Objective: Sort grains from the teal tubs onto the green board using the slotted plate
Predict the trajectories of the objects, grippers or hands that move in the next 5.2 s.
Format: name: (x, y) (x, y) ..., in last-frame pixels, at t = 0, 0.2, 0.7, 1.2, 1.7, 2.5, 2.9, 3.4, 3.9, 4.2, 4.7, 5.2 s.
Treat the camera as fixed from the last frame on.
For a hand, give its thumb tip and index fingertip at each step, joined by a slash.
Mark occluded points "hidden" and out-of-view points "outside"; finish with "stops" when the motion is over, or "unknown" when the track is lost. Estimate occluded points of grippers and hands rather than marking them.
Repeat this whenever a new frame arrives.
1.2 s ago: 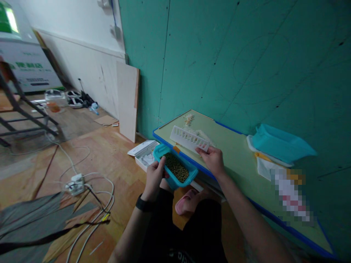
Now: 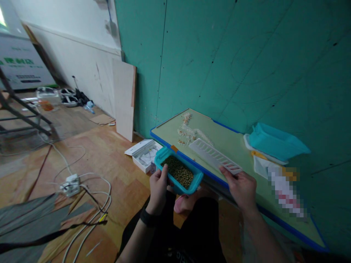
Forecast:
small teal tub of beans: (179, 172) (180, 172) (179, 170) (176, 167) stops
white slotted plate: (215, 157) (223, 170) (203, 161) (203, 142) (193, 137) (187, 138) (189, 137) (184, 137) (183, 141) (198, 135) (197, 138) (195, 138)
left hand: (168, 165)/(167, 177) (170, 166)/(169, 178) (169, 163)/(169, 175) (165, 158)/(165, 170) (163, 157)/(162, 170) (163, 157)/(163, 170) (164, 157)/(162, 170) (163, 156)/(162, 168) (162, 155)/(160, 167) (164, 157)/(163, 169) stops
right hand: (221, 168)/(220, 168) (230, 181)/(228, 180) (211, 171)/(209, 168) (209, 151)/(210, 151) (199, 144)/(199, 143) (194, 145)/(194, 143) (194, 145)/(194, 143) (191, 145)/(190, 144) (190, 149)/(190, 147) (203, 143)/(203, 142) (203, 146)/(203, 145) (200, 145)/(201, 145)

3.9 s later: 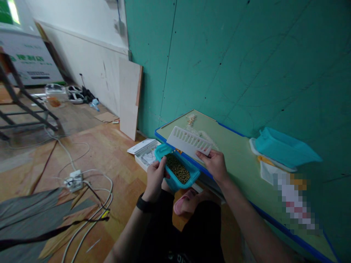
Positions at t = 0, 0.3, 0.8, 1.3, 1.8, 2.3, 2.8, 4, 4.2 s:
white slotted plate: (189, 143) (204, 137) (203, 141) (200, 140) (193, 139) (193, 141) (192, 143) (181, 146) (186, 147)
right hand: (196, 151)/(195, 150) (209, 146)/(209, 145) (208, 149)/(208, 148) (206, 148)/(206, 147) (199, 147)/(198, 147) (198, 149)/(198, 148) (198, 151)/(198, 149) (191, 156)/(188, 154) (197, 156)/(193, 153)

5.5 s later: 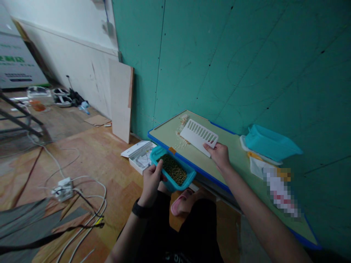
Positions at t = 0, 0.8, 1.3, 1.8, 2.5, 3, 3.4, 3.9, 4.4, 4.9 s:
white slotted plate: (199, 137) (197, 134) (194, 135) (192, 136) (189, 136) (213, 150) (211, 154) (201, 150) (200, 145) (200, 146)
right hand: (204, 144)/(204, 144) (200, 141)/(202, 141) (199, 142)/(201, 142) (197, 143)/(198, 143) (196, 143)/(198, 143) (219, 157)/(219, 155) (217, 162)/(217, 161) (207, 157)/(208, 157) (205, 152)/(208, 151) (206, 153)/(207, 154)

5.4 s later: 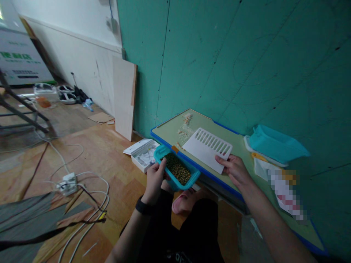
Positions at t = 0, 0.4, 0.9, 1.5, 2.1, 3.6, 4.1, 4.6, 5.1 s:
small teal tub of beans: (177, 168) (177, 168) (177, 168) (175, 167) (175, 167) (170, 165) stops
white slotted plate: (207, 150) (208, 151) (212, 159) (205, 151) (207, 153) (203, 150) (199, 146) (197, 145) (194, 144)
left hand: (167, 158)/(164, 171) (167, 158)/(165, 171) (167, 158)/(165, 171) (165, 156)/(163, 169) (165, 157)/(163, 169) (160, 156)/(159, 170) (159, 156)/(158, 169) (158, 154)/(156, 167) (159, 153)/(157, 167)
right hand: (215, 157)/(215, 157) (215, 159)/(216, 159) (218, 167)/(218, 165) (209, 157)/(211, 157) (212, 161)/(213, 160) (205, 155)/(207, 153) (201, 152)/(204, 150) (199, 149)/(201, 148) (197, 150)/(199, 150)

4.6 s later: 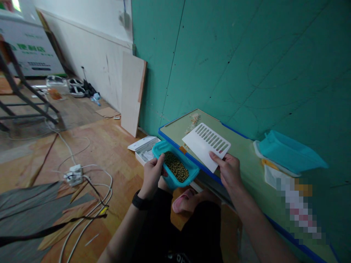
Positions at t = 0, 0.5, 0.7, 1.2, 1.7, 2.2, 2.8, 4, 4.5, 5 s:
white slotted plate: (206, 147) (203, 146) (202, 146) (204, 147) (214, 153) (209, 151) (206, 150) (203, 146) (201, 147) (220, 154)
left hand: (166, 153)/(163, 167) (167, 153)/(164, 167) (167, 153)/(164, 167) (166, 152)/(164, 166) (168, 154)/(165, 168) (168, 155)/(165, 168) (169, 155)/(166, 169) (169, 155)/(165, 169) (167, 158)/(164, 171) (167, 160)/(165, 174)
right hand: (209, 152)/(211, 150) (206, 153)/(208, 152) (206, 151)/(207, 150) (208, 153)/(210, 152) (218, 159)/(219, 157) (213, 158)/(214, 156) (211, 157)/(212, 155) (208, 154)/(208, 153) (205, 155)/(205, 154) (222, 160)/(224, 159)

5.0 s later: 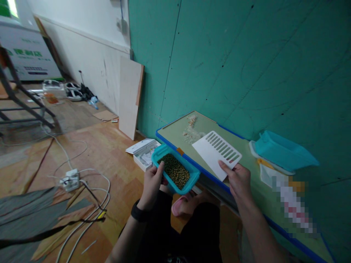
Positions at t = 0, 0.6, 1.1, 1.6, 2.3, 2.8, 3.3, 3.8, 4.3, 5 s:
white slotted plate: (217, 155) (206, 155) (206, 145) (212, 138) (198, 125) (195, 126) (194, 127) (191, 128) (191, 128) (187, 131)
right hand: (218, 160)/(220, 160) (206, 162)/(204, 166) (206, 152)/(205, 155) (214, 145)/(215, 145) (202, 131)/(203, 131) (199, 133)/(201, 132) (198, 132)/(200, 132) (196, 133)/(198, 133) (196, 133)/(198, 133) (194, 136)/(195, 135)

